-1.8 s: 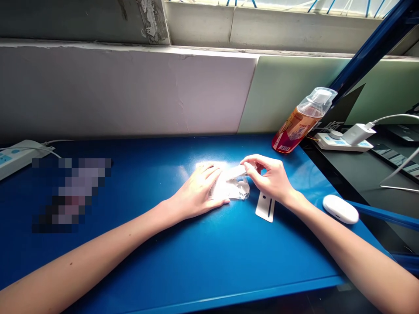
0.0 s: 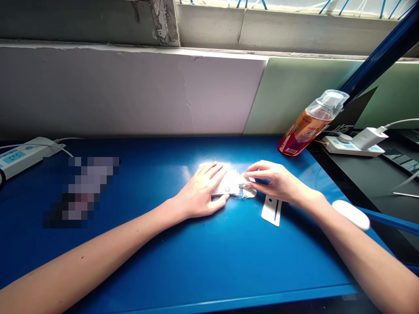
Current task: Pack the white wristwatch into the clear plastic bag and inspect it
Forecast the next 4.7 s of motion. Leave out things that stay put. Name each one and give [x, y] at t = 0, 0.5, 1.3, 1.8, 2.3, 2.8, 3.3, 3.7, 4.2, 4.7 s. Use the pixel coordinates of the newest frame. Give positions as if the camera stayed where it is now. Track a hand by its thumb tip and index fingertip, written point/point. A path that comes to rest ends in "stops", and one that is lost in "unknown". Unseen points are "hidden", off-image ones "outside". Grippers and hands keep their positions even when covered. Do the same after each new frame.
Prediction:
white wristwatch: [237, 181] [235, 181] [235, 181] [232, 180] [231, 182] stops
right hand: [246, 184]/[242, 182] [244, 183]/[242, 181] [251, 179]/[241, 170] [245, 189]/[234, 169] [251, 177]/[242, 172] [241, 185]/[237, 174] [241, 192]/[232, 182] [242, 193]/[230, 183] [235, 217]/[229, 179] [231, 203]/[227, 179]

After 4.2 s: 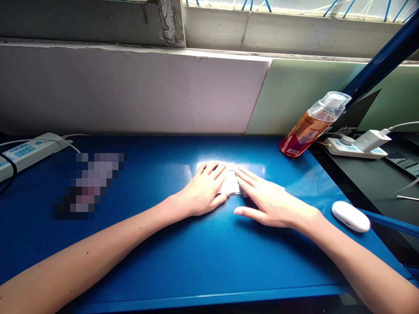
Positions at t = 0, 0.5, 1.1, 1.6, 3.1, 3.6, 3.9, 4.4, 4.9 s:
left hand: [230, 194]/[229, 173] [230, 194]/[229, 173] [230, 196]/[224, 170] [235, 198]/[234, 175] [234, 200]/[230, 172] [231, 213]/[229, 172] [231, 211]/[228, 169] [228, 211]/[224, 167] [229, 210]/[221, 163]
right hand: [235, 214]/[231, 178] [232, 200]/[229, 177] [240, 189]/[235, 170] [248, 179]/[240, 174] [247, 171]/[243, 169] [242, 204]/[236, 168] [241, 204]/[238, 166] [243, 207]/[240, 165] [244, 208]/[241, 166]

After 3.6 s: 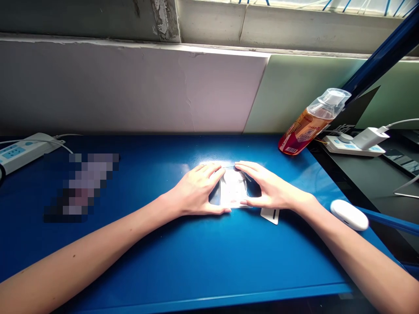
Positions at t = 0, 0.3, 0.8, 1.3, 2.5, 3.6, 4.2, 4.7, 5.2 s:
left hand: [229, 213]/[227, 171] [229, 212]/[226, 168] [227, 211]/[222, 166] [227, 210]/[219, 162] [228, 210]/[225, 169] [225, 205]/[224, 168] [226, 207]/[219, 165] [228, 211]/[220, 166] [228, 210]/[219, 166]

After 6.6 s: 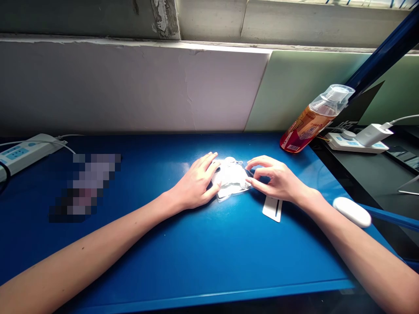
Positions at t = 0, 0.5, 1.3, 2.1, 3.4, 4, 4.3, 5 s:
left hand: [221, 184]/[221, 165] [230, 200]/[223, 171] [224, 198]/[221, 168] [222, 198]/[219, 169] [223, 196]/[215, 169] [223, 189]/[222, 172] [219, 184]/[217, 183] [223, 194]/[225, 167]
right hand: [249, 181]/[258, 188] [246, 194]/[238, 166] [245, 196]/[238, 164] [243, 197]/[240, 167] [246, 198]/[242, 165] [248, 195]/[240, 168] [248, 186]/[242, 181] [243, 185]/[239, 163]

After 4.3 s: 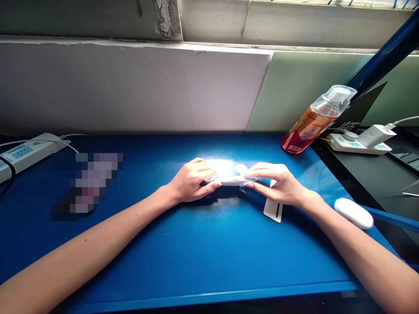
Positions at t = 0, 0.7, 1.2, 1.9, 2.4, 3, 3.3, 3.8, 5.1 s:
left hand: [220, 184]/[218, 183] [224, 194]/[225, 167] [223, 200]/[219, 168] [222, 197]/[222, 169] [227, 195]/[227, 170] [227, 195]/[225, 168] [227, 196]/[226, 169] [227, 198]/[225, 170] [224, 193]/[225, 171]
right hand: [249, 186]/[243, 181] [244, 185]/[240, 163] [242, 197]/[237, 166] [242, 198]/[239, 167] [244, 181]/[239, 162] [239, 187]/[240, 170] [241, 184]/[238, 174] [244, 181]/[235, 167] [244, 179]/[234, 168]

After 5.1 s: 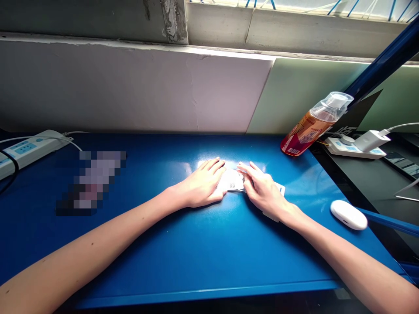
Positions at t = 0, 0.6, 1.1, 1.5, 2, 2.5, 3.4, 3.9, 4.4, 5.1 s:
white wristwatch: [232, 179] [230, 179] [232, 178] [233, 177] [236, 178] [238, 177] [246, 177] [247, 167] [245, 157] [239, 175]
clear plastic bag with white insert: [232, 180] [230, 180] [230, 180] [229, 178] [229, 179] [231, 178] [231, 178] [232, 177] [234, 182] [239, 187]
left hand: [224, 193]/[226, 172] [221, 193]/[226, 169] [230, 193]/[226, 168] [229, 190]/[226, 169] [230, 191]/[226, 168] [229, 190]/[225, 166] [229, 190]/[224, 166] [229, 190]/[224, 166] [231, 188]/[223, 164] [232, 180]/[235, 173]
right hand: [245, 180]/[234, 169] [246, 179]/[240, 176] [244, 180]/[239, 176] [244, 183]/[237, 174] [240, 184]/[238, 178] [249, 180]/[244, 176] [248, 184]/[246, 176] [257, 172]/[248, 162] [259, 163]/[253, 151] [246, 190]/[240, 171]

